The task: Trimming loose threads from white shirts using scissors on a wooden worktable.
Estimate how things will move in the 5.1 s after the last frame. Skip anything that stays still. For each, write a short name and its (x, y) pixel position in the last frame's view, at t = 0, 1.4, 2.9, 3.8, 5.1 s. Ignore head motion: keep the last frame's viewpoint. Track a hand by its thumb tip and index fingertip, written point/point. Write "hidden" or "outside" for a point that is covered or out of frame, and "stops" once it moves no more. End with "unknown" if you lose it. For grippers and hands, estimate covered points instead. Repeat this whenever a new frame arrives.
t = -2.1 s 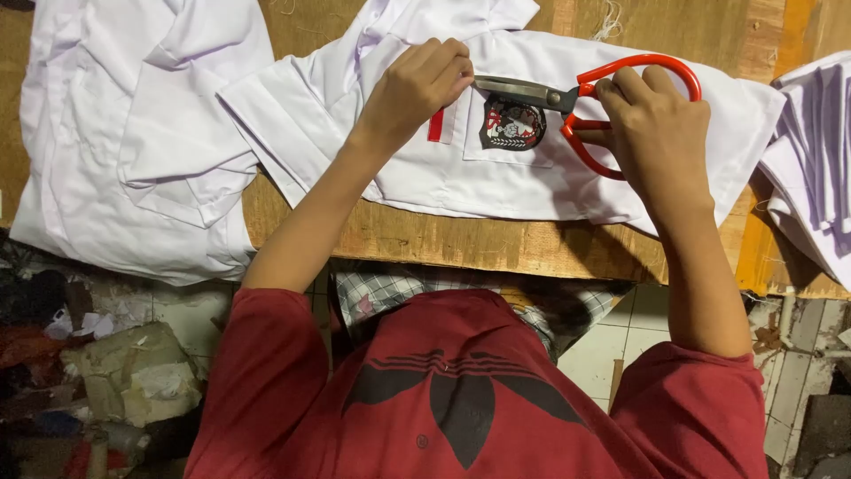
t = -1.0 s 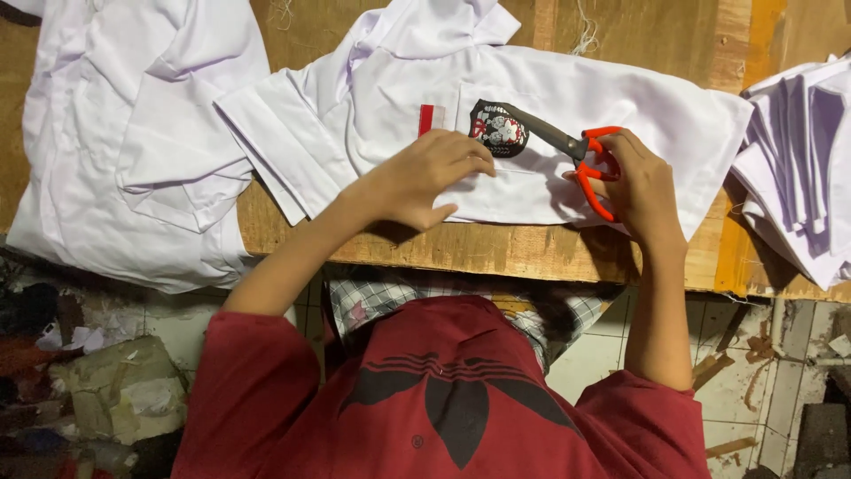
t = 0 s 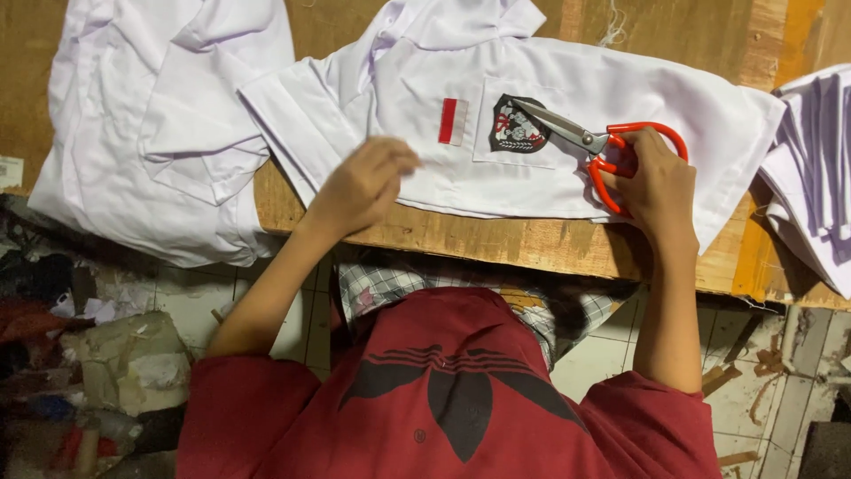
red-handled scissors: (596, 142) (572, 133) (570, 142) (570, 142) (553, 152)
left hand: (398, 174)/(415, 172) (438, 196)/(430, 187) (442, 191)/(430, 184) (440, 185)/(460, 147) (375, 169)/(378, 171)
right hand: (592, 170)/(621, 141) (585, 161)/(588, 129) (462, 197)/(469, 199) (460, 191)/(456, 154) (560, 189)/(580, 148)

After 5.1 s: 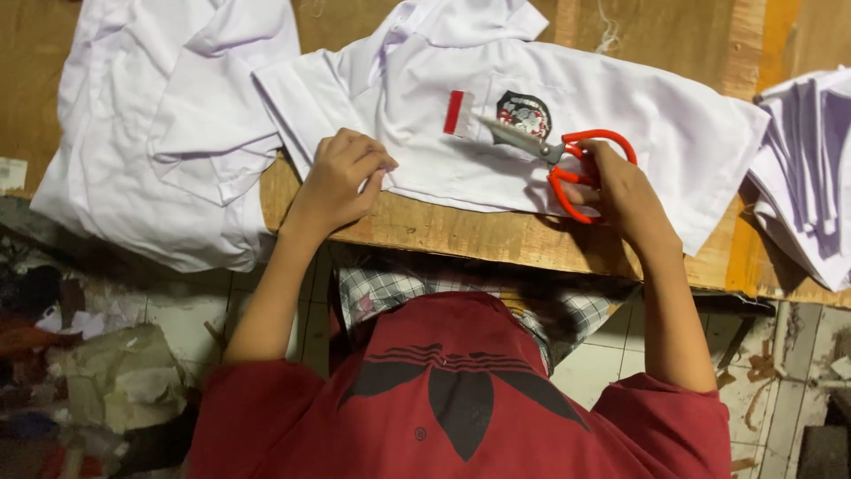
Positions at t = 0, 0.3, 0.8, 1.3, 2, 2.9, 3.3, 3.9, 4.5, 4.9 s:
red-handled scissors: (553, 153) (509, 156) (489, 168) (473, 173) (475, 136) (469, 138) (472, 140) (465, 146) (466, 147) (508, 145)
left hand: (383, 171)/(386, 172) (359, 167)/(364, 169) (389, 179)/(378, 172) (371, 166)/(369, 166) (405, 216)/(403, 183) (413, 210)/(419, 177) (407, 206)/(418, 182) (407, 203)/(415, 182) (406, 197)/(416, 187) (413, 169)/(416, 166)
right hand: (560, 189)/(578, 150) (526, 194)/(536, 148) (532, 169)/(510, 145) (506, 195)/(500, 153) (507, 143)/(491, 115) (509, 132)/(486, 114) (511, 128)/(490, 116) (496, 154)/(487, 125) (500, 153)/(494, 133) (530, 173)/(533, 132)

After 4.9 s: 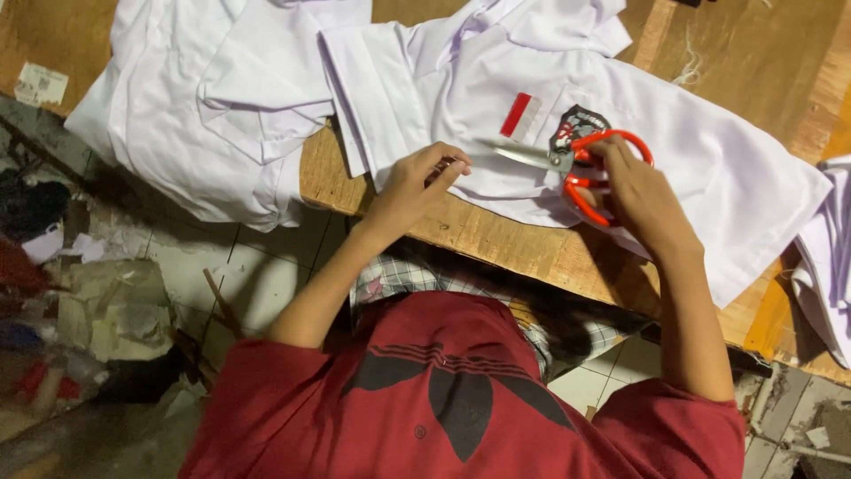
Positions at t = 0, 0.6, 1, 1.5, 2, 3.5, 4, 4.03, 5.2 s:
red-handled scissors: (562, 162) (587, 221) (580, 225) (563, 226) (560, 223) (564, 243) (595, 207) (597, 202) (572, 227)
white shirt with badge and flag patch: (580, 136) (580, 136) (580, 136) (580, 136) (580, 136) (580, 136) (585, 118) (588, 113) (604, 96)
left hand: (464, 169)/(466, 166) (487, 157)/(487, 156) (492, 162)/(493, 162) (492, 166)/(494, 166) (492, 170)/(491, 172) (509, 107)/(558, 87) (569, 96)/(599, 61) (571, 92)/(602, 56) (443, 152)/(443, 126)
right hand: (576, 195)/(588, 154) (590, 263)/(607, 212) (588, 269)/(609, 221) (589, 257)/(596, 217) (593, 252)/(591, 219) (580, 267)/(595, 233) (608, 230)/(630, 204) (611, 228)/(632, 202) (583, 241)/(591, 212)

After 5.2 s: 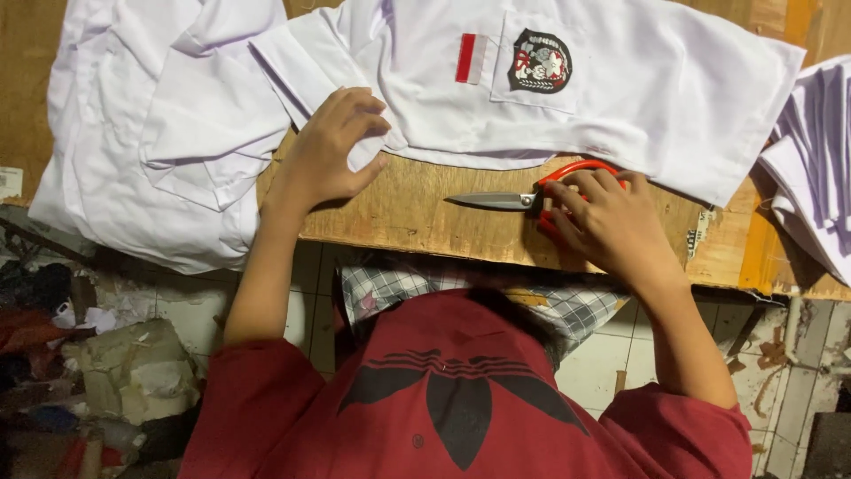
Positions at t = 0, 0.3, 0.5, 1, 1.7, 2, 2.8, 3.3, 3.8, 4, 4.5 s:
red-handled scissors: (535, 202) (529, 196) (529, 196) (529, 196) (529, 196) (529, 196) (531, 202) (538, 201) (573, 200) (608, 197) (609, 195)
left hand: (388, 157)/(382, 132) (374, 163)/(366, 125) (372, 163)/(371, 133) (364, 133)/(365, 129) (376, 79)/(370, 64) (371, 76)/(369, 64) (373, 159)/(353, 166) (487, 157)/(477, 136) (514, 154)/(510, 142) (521, 151)/(521, 145) (523, 153)/(519, 147)
right hand: (548, 214)/(550, 183) (443, 163)/(410, 140) (398, 154)/(394, 139) (402, 143)/(399, 127) (418, 111)/(417, 107) (409, 135)/(413, 118) (526, 183)/(515, 176) (565, 227)/(570, 188) (592, 226)/(613, 193) (615, 232)/(648, 193) (610, 233)/(643, 186)

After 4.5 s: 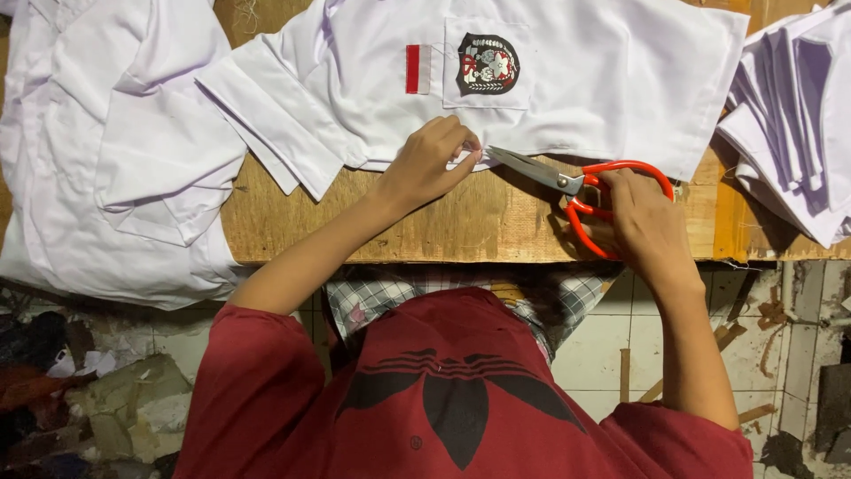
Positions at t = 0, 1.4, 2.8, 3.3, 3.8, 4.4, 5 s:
red-handled scissors: (572, 185) (556, 182) (500, 182) (500, 182) (501, 206) (491, 204) (489, 206)
left hand: (478, 156)/(474, 150) (481, 162)/(478, 147) (420, 121)/(420, 103) (423, 127)/(428, 112) (415, 139)/(425, 119) (399, 191)/(398, 180) (390, 187)/(380, 189)
right hand: (576, 223)/(601, 173) (567, 213)/(589, 171) (517, 215)/(534, 184) (517, 211)/(531, 183) (518, 222)/(531, 198) (518, 213)/(514, 193) (529, 217)/(514, 199)

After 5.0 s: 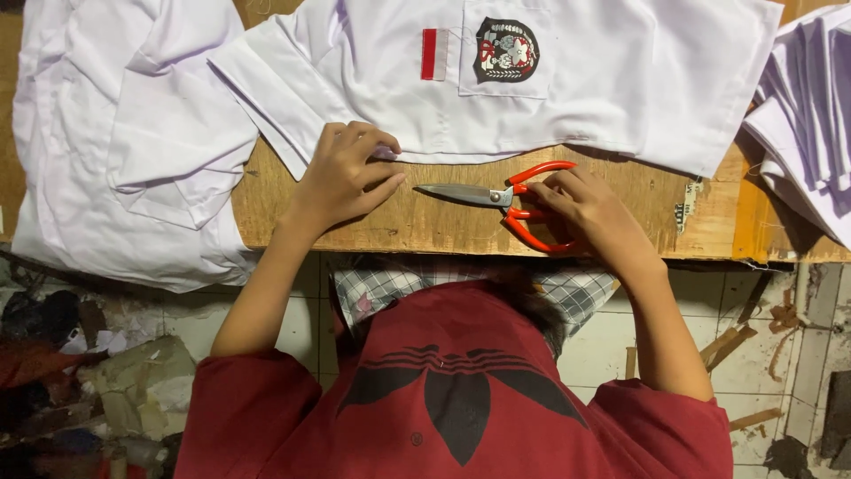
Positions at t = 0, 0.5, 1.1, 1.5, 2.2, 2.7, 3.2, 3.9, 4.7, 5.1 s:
red-handled scissors: (504, 197) (503, 199) (503, 199) (503, 199) (503, 199) (503, 199) (505, 201) (573, 149) (655, 166) (637, 174)
white shirt with badge and flag patch: (507, 52) (507, 55) (489, 62) (492, 60) (493, 60) (494, 63) (494, 63) (497, 37) (511, 26) (508, 27)
left hand: (404, 174)/(393, 176) (405, 160)/(406, 145) (374, 140)/(359, 145) (385, 148)/(375, 140) (385, 138)/(379, 136) (379, 154)/(380, 144) (498, 154)/(489, 146) (505, 116)/(500, 118) (565, 115)/(556, 120) (555, 125)/(549, 123)
right hand: (546, 209)/(531, 190) (570, 171)/(554, 161) (585, 154)/(579, 148) (620, 161)/(612, 151) (682, 141)/(681, 123) (696, 182)/(664, 145) (528, 215)/(532, 180) (597, 168)/(608, 135) (654, 194)/(686, 162) (637, 210)/(673, 175)

